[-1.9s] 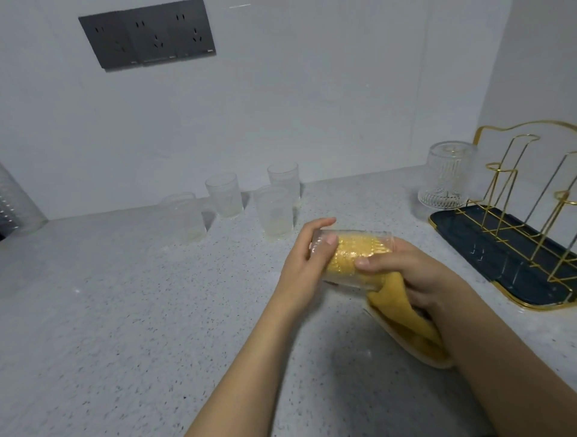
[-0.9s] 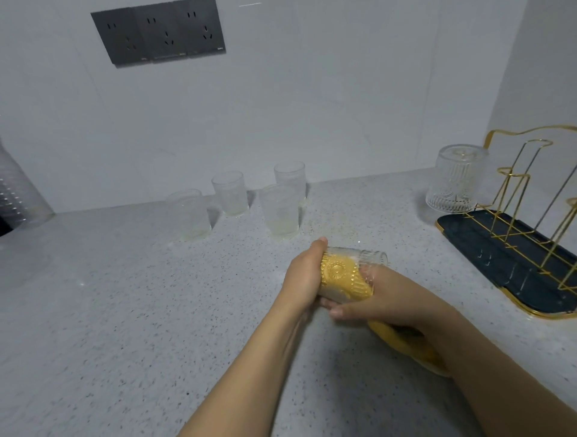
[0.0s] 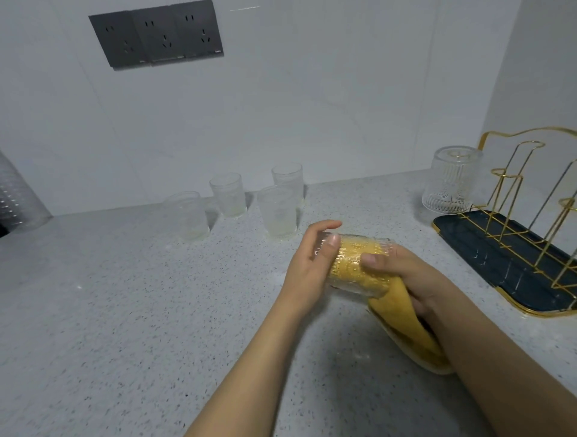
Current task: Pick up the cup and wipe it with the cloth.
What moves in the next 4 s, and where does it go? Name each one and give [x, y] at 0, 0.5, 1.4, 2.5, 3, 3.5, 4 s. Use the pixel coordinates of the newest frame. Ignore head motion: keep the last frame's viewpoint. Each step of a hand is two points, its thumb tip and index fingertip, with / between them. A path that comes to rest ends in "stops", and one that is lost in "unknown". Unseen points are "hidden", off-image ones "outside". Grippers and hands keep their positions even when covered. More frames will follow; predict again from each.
clear embossed glass cup: [355, 264] [352, 271] [357, 269] [348, 264] [347, 260] [303, 240] [304, 242]
yellow cloth: [400, 315] [397, 324] [399, 326] [399, 311] [400, 286] [344, 280] [343, 282]
left hand: [337, 231]/[346, 226] [330, 224]/[342, 235] [329, 229]/[339, 241] [334, 236]/[356, 255] [356, 248]/[362, 253] [319, 229]/[338, 227] [320, 228]/[344, 230]
right hand: [367, 276]/[333, 252] [345, 291]/[325, 266] [347, 290]/[328, 259] [357, 237]/[384, 263] [422, 201]/[397, 220] [340, 245]/[321, 241] [343, 248]/[318, 257]

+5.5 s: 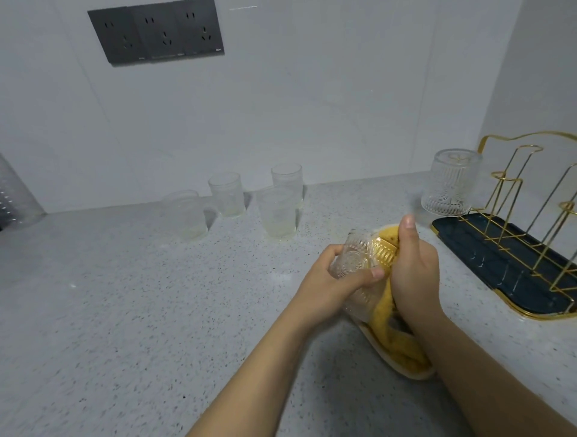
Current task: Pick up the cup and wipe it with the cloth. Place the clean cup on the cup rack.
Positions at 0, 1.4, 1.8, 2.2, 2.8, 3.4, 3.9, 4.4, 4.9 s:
clear embossed glass cup: [362, 270] [365, 259] [370, 255] [366, 260] [368, 259] [365, 260] [361, 251] [388, 222] [487, 156]
yellow cloth: [388, 315] [389, 311] [391, 310] [390, 312] [390, 311] [390, 308] [389, 305] [415, 299] [441, 312]
left hand: [380, 271]/[364, 252] [377, 262]/[354, 251] [384, 267]/[358, 247] [345, 243]/[374, 275] [348, 240]/[371, 269] [349, 240]/[367, 267] [363, 245]/[360, 248] [387, 208]/[357, 204] [520, 141]/[460, 125]
right hand: [408, 213]/[384, 254] [423, 211]/[415, 250] [429, 210]/[418, 248] [413, 212]/[408, 251] [416, 212]/[410, 249] [413, 212]/[404, 249] [414, 211]/[403, 245] [496, 222]/[468, 249] [559, 251]/[527, 265]

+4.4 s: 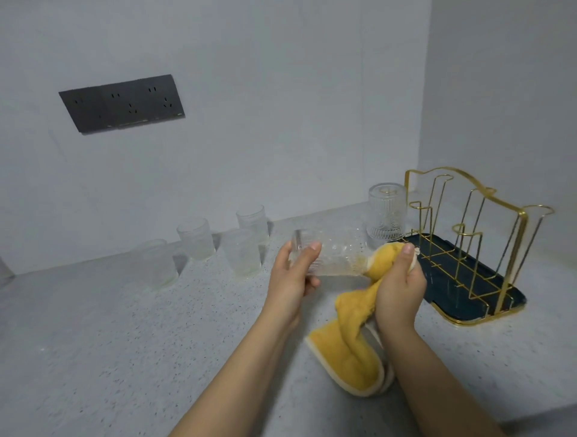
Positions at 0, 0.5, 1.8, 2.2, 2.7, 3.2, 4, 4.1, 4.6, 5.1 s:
clear embossed glass cup: [332, 252] [398, 191] [419, 230] [413, 230] stops
yellow cloth: [355, 320] [376, 329] [380, 329] [381, 328] [367, 322] [291, 293] [288, 308] [289, 310] [282, 301] [275, 309]
clear embossed glass cup: [242, 252] [242, 252] [242, 252] [242, 252] [242, 252] [243, 250] [245, 247] [245, 247] [241, 261] [251, 283]
left hand: [322, 242]/[304, 239] [413, 180]/[371, 169] [433, 220]/[413, 200] [426, 218]/[400, 198] [382, 224]/[373, 220] [254, 221]/[255, 236] [255, 250]/[234, 241] [260, 251]/[239, 240] [246, 250]/[243, 254] [255, 267]/[259, 262]
right hand: [409, 245]/[391, 271] [459, 265]/[437, 279] [464, 267]/[438, 261] [462, 265]/[436, 261] [423, 246]/[404, 242] [283, 234]/[274, 260] [277, 254]/[281, 269] [278, 254]/[283, 269] [283, 245]/[275, 253] [270, 249]/[253, 254]

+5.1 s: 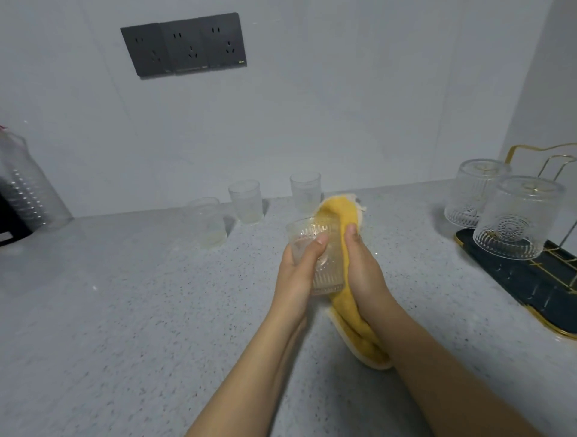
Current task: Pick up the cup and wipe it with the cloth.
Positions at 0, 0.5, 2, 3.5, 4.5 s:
yellow cloth: [346, 288] [336, 282] [336, 287] [343, 299] [344, 316]
clear embossed glass cup: [317, 256] [306, 257] [307, 259] [316, 257] [306, 299]
left hand: [327, 239]/[324, 234] [327, 237]/[319, 233] [330, 241]/[309, 232] [317, 231]/[304, 232] [328, 266]/[332, 272]
right hand: [347, 221]/[323, 225] [339, 229]/[321, 223] [339, 232]/[324, 225] [354, 225]/[329, 230] [316, 275]/[311, 287]

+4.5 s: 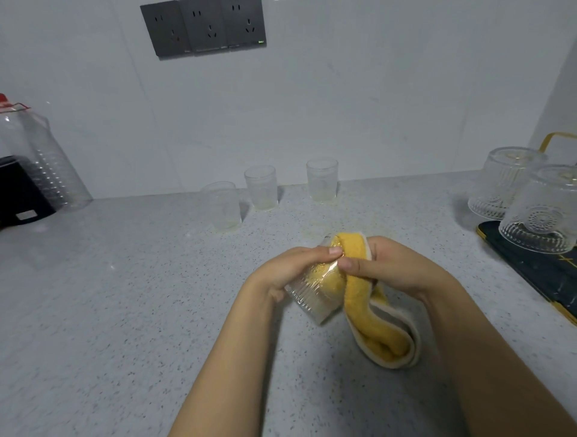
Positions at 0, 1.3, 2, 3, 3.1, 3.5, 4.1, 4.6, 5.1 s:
yellow cloth: [362, 302] [350, 284] [339, 289] [323, 312] [324, 308] [323, 307] [324, 301] [332, 294] [340, 290]
clear embossed glass cup: [323, 284] [342, 244] [338, 249] [336, 272] [336, 262] [339, 262] [339, 258] [349, 255] [344, 253]
left hand: [347, 251]/[349, 259] [312, 206]/[336, 211] [311, 217]/[329, 219] [321, 235]/[332, 263] [314, 218]/[334, 248] [315, 225]/[327, 245] [313, 223]/[327, 243] [320, 221]/[331, 233] [330, 233]/[334, 227]
right hand: [335, 260]/[329, 272] [353, 273]/[344, 259] [344, 265]/[323, 252] [317, 315]/[320, 305] [325, 304]/[321, 295] [325, 305]/[322, 294] [323, 292]/[315, 265] [336, 282]/[321, 258] [343, 264]/[326, 248]

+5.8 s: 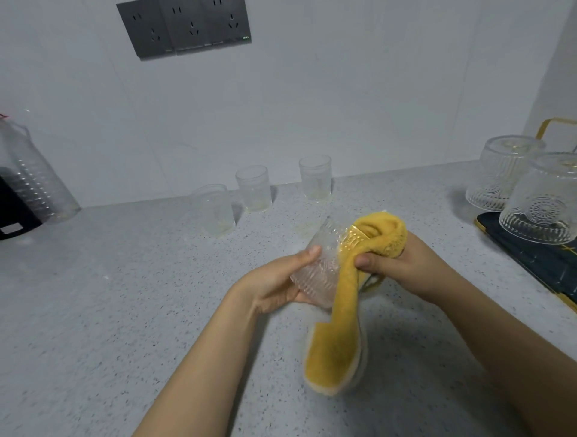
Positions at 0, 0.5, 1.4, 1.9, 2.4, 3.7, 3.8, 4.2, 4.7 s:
yellow cloth: [348, 297] [360, 270] [333, 294] [335, 293] [349, 282] [378, 305] [380, 306] [377, 305] [375, 303]
clear embossed glass cup: [328, 263] [309, 235] [294, 232] [295, 231] [313, 245] [350, 254] [353, 254] [348, 256] [345, 258]
left hand: [329, 252]/[343, 261] [314, 225]/[323, 221] [315, 224]/[307, 220] [319, 225]/[299, 215] [341, 244]/[320, 225] [337, 236]/[356, 252] [358, 250]/[343, 239] [331, 236]/[364, 266] [330, 239]/[359, 271]
right hand: [352, 259]/[348, 254] [366, 223]/[358, 211] [345, 234]/[311, 241] [355, 232]/[320, 232] [366, 213]/[348, 214] [386, 206]/[391, 242] [394, 204]/[397, 239] [379, 211]/[387, 245] [378, 211]/[385, 246]

